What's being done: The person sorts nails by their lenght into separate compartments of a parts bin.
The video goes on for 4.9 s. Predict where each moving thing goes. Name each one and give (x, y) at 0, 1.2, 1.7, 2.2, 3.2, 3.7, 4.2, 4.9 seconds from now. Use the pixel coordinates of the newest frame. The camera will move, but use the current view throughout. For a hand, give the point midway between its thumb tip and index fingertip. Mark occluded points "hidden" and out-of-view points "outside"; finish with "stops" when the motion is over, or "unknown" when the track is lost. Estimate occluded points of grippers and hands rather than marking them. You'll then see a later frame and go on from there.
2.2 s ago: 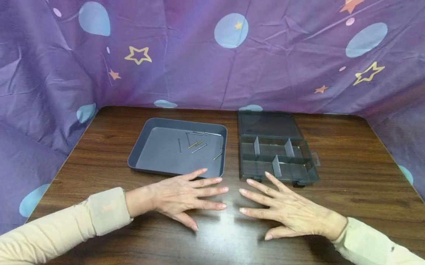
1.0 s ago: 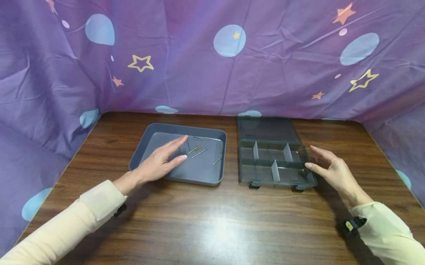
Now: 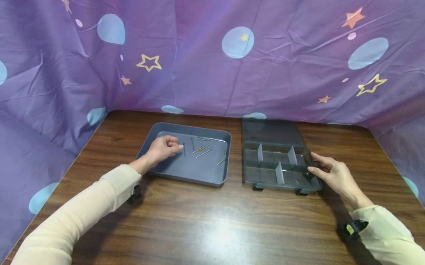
long silver nail: (184, 150) (184, 151) (183, 148) (182, 147) (210, 139) (255, 143) (274, 148) (279, 151)
left hand: (187, 144) (189, 150) (188, 151) (187, 151) (217, 144) (260, 147) (277, 151) (281, 154)

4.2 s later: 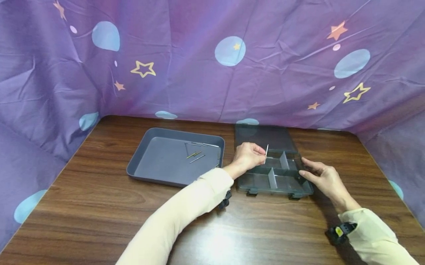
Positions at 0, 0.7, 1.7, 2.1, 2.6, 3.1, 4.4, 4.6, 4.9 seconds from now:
long silver nail: (266, 152) (272, 155) (272, 162) (275, 167) stops
left hand: (269, 156) (273, 158) (274, 159) (273, 158) (250, 154) (219, 154) (200, 159) stops

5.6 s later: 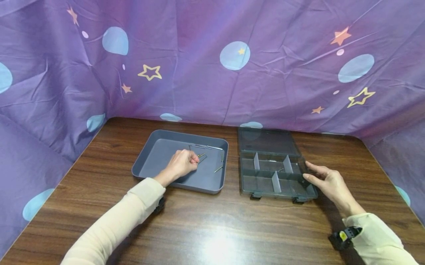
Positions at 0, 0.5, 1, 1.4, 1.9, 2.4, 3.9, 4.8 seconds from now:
long silver nail: (201, 160) (202, 159) (213, 150) (238, 148) (262, 152) (274, 157) (274, 169) (272, 167)
left hand: (203, 163) (206, 160) (217, 155) (240, 154) (264, 158) (274, 161) (275, 164) (263, 162)

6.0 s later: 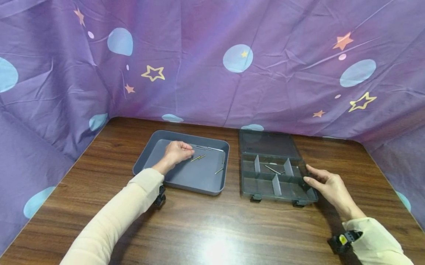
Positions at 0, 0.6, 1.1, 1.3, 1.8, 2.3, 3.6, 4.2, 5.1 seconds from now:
long silver nail: (192, 153) (192, 153) (191, 152) (191, 152) (191, 151) (190, 151) (192, 147) (229, 148) (270, 159)
left hand: (200, 151) (198, 154) (198, 154) (197, 153) (196, 154) (194, 154) (197, 152) (232, 153) (272, 164)

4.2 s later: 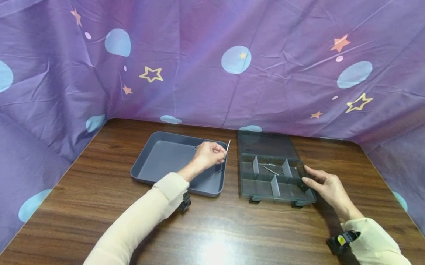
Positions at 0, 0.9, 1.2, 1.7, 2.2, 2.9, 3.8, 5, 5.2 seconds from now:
long silver nail: (227, 149) (269, 160) (270, 161) (270, 167) (270, 170) (263, 168) stops
left hand: (231, 154) (270, 165) (272, 166) (272, 167) (273, 168) (264, 165) (226, 151) (200, 148) (200, 148)

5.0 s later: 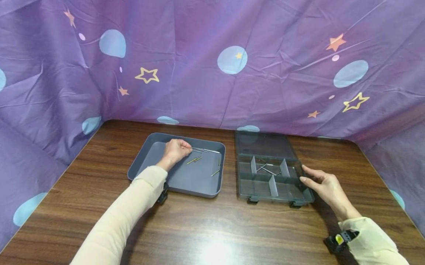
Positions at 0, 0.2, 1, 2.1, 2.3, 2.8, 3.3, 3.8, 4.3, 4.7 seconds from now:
long silver nail: (197, 152) (197, 152) (196, 152) (198, 154) (198, 155) (199, 155) (200, 153) (210, 150) (227, 148) (243, 152)
left hand: (198, 148) (198, 149) (198, 150) (199, 154) (199, 154) (200, 155) (202, 154) (212, 151) (227, 152) (242, 154)

